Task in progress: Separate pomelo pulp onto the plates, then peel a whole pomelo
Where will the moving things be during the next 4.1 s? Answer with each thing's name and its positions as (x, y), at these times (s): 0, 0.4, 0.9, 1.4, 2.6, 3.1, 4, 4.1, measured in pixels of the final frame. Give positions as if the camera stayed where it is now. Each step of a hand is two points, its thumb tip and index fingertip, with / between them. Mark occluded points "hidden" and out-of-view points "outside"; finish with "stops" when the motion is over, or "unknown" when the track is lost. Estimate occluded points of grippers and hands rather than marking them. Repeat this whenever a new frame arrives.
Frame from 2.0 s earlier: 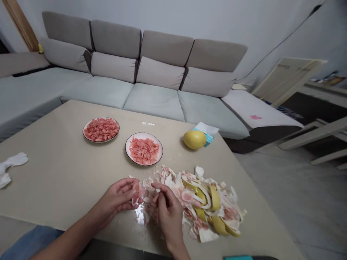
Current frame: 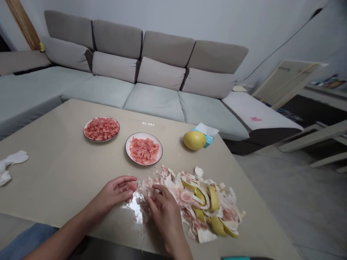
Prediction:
pink pomelo segment: (131, 188) (132, 193) (134, 198) stops
left hand: (134, 190)/(137, 181) (138, 197)/(137, 192) (139, 203)/(140, 199) (140, 203)/(139, 198) (136, 200)/(137, 194) (136, 198)/(136, 193) (137, 197)/(139, 197) (137, 197)/(139, 198)
right hand: (150, 195)/(147, 198) (150, 194)/(151, 198) (139, 202)/(139, 198) (142, 198)/(141, 201) (141, 199)/(140, 193) (143, 198)/(140, 195) (140, 195)/(139, 191) (140, 195)/(139, 191)

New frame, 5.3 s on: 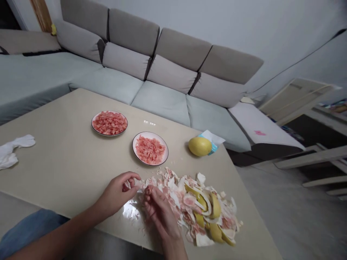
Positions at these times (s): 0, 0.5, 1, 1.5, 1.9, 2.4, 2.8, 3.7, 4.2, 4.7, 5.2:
pink pomelo segment: (134, 185) (133, 182) (138, 182) (139, 185) (141, 186) (137, 185) (129, 176) (140, 189) (140, 188) stops
left hand: (138, 185)/(140, 187) (133, 174)/(135, 174) (139, 184)/(138, 178) (138, 183)/(138, 181) (138, 186)/(137, 182) (138, 182)/(137, 182) (131, 174)/(132, 171) (140, 188)/(142, 189) (140, 188)/(140, 189) (138, 186)/(139, 187) (140, 183)/(139, 186)
right hand: (151, 191)/(149, 189) (155, 163)/(156, 159) (138, 188)/(140, 183) (144, 188)/(144, 183) (142, 191)/(142, 186) (148, 188)/(145, 187) (153, 185)/(147, 186) (140, 194)/(140, 190) (139, 193)/(140, 190) (140, 187)/(139, 186) (138, 190)/(139, 188)

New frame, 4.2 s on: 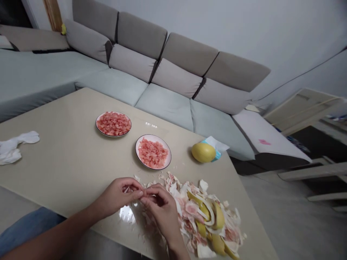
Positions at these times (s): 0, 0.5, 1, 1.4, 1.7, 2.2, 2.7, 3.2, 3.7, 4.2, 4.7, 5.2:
pink pomelo segment: (143, 192) (140, 191) (141, 190) (140, 190) (142, 191) (142, 193) (144, 195) (144, 195) (144, 194) (155, 188) (171, 180) (159, 183)
left hand: (143, 192)/(143, 193) (141, 191)/(142, 191) (144, 187)/(141, 191) (141, 182)/(140, 188) (142, 184)/(141, 189) (144, 187)/(143, 191) (144, 195)/(143, 198) (144, 196)/(142, 198) (144, 190)/(142, 192) (141, 184)/(142, 190) (164, 145)/(160, 146) (162, 183)/(159, 183)
right hand: (142, 197)/(143, 194) (143, 192)/(142, 191) (142, 195)/(142, 192) (144, 191)/(142, 190) (144, 192)/(143, 191) (147, 192)/(146, 190) (148, 194)/(146, 191) (149, 195)/(145, 192) (150, 196)/(147, 192) (157, 189)/(156, 187) (172, 180)/(169, 178) (163, 184)/(157, 178)

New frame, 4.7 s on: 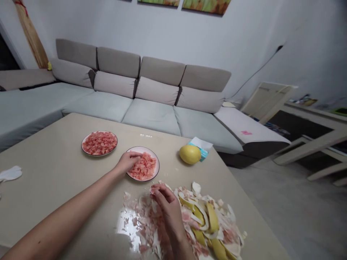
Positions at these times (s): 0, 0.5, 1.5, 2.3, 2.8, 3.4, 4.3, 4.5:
pink pomelo segment: (155, 189) (143, 195) (134, 202) (135, 212) (139, 203) (133, 206) (131, 205) (131, 210)
left hand: (145, 155)/(144, 157) (143, 194)/(145, 195) (133, 204)/(133, 197) (133, 213)/(136, 207) (128, 204)/(132, 201) (128, 197)/(130, 208) (129, 208)/(129, 204) (128, 213)/(130, 210)
right hand: (155, 189)/(153, 188) (145, 195)/(140, 189) (139, 209)/(133, 202) (136, 212)/(136, 217) (144, 202)/(142, 203) (141, 207)/(138, 209) (133, 210)/(130, 204) (132, 213)/(129, 211)

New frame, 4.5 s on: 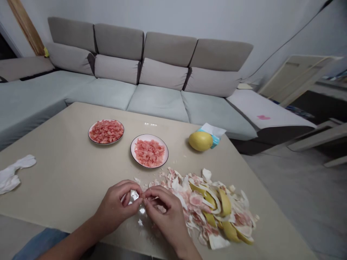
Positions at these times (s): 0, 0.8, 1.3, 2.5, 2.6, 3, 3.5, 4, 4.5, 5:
pink pomelo segment: (144, 196) (143, 191) (144, 192) (162, 179) (159, 181) (150, 188) (146, 191) (149, 194) (149, 188) (145, 189)
left hand: (140, 199)/(142, 197) (144, 195)/(141, 185) (142, 192)/(143, 192) (154, 169)/(157, 168) (157, 181)/(161, 182) (148, 188)/(148, 197) (144, 195)/(144, 200) (144, 196)/(141, 203) (140, 193)/(144, 195) (141, 190)/(145, 190)
right hand: (145, 200)/(142, 198) (146, 192)/(144, 189) (146, 190)/(144, 188) (164, 179)/(161, 175) (163, 180)/(160, 177) (154, 189)/(150, 185) (151, 191)/(146, 191) (152, 192)/(148, 188) (153, 186)/(150, 184) (149, 192)/(146, 188)

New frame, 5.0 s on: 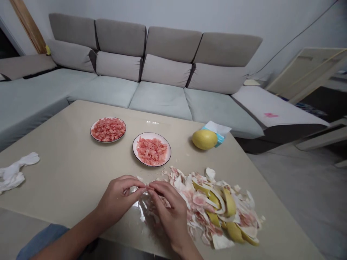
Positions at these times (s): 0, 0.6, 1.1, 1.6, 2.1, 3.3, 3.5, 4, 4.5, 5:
pink pomelo segment: (147, 188) (149, 195) (146, 197) (148, 196) (147, 198) (146, 198) (151, 196) (153, 188) (157, 142) hidden
left hand: (143, 189)/(147, 189) (142, 196)/(148, 198) (141, 192)/(143, 195) (142, 198)/(147, 198) (141, 197)/(148, 200) (140, 197)/(144, 200) (133, 186)/(136, 188) (142, 193)/(143, 201) (139, 192)/(144, 196) (137, 175)/(138, 180)
right hand: (152, 191)/(148, 187) (149, 190)/(147, 196) (148, 199)/(145, 198) (149, 193)/(146, 197) (148, 195)/(146, 197) (144, 195)/(146, 200) (149, 193)/(148, 198) (155, 187)/(154, 190) (156, 140)/(155, 143) (158, 145)/(157, 145)

